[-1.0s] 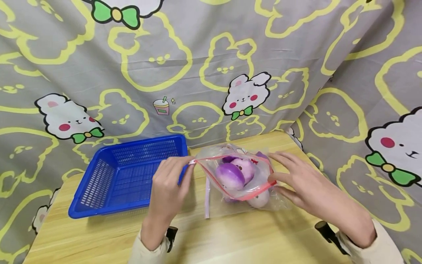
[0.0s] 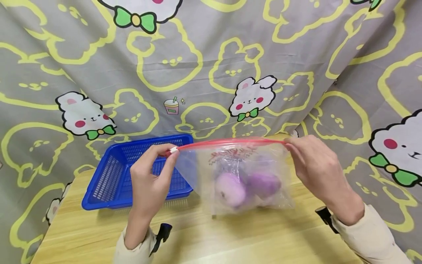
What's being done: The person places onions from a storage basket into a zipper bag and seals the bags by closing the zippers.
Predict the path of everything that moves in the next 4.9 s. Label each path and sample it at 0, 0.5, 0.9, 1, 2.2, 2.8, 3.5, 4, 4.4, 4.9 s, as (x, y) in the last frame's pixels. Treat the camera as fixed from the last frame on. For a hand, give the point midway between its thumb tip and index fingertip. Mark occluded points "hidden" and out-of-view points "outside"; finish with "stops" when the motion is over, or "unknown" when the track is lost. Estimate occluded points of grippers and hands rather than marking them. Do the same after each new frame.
clear red-zipper bag of onions: (237, 175) (230, 189) (222, 195) (220, 199) (207, 202) (199, 210) (203, 207) (204, 206) stops
left hand: (177, 153) (172, 164) (165, 157) (165, 157) (186, 172) (187, 174) (187, 174) (185, 172) (184, 171) (183, 169)
right hand: (288, 147) (272, 162) (273, 171) (274, 165) (185, 170) (188, 176) (203, 176) (209, 176) (214, 175) (222, 176)

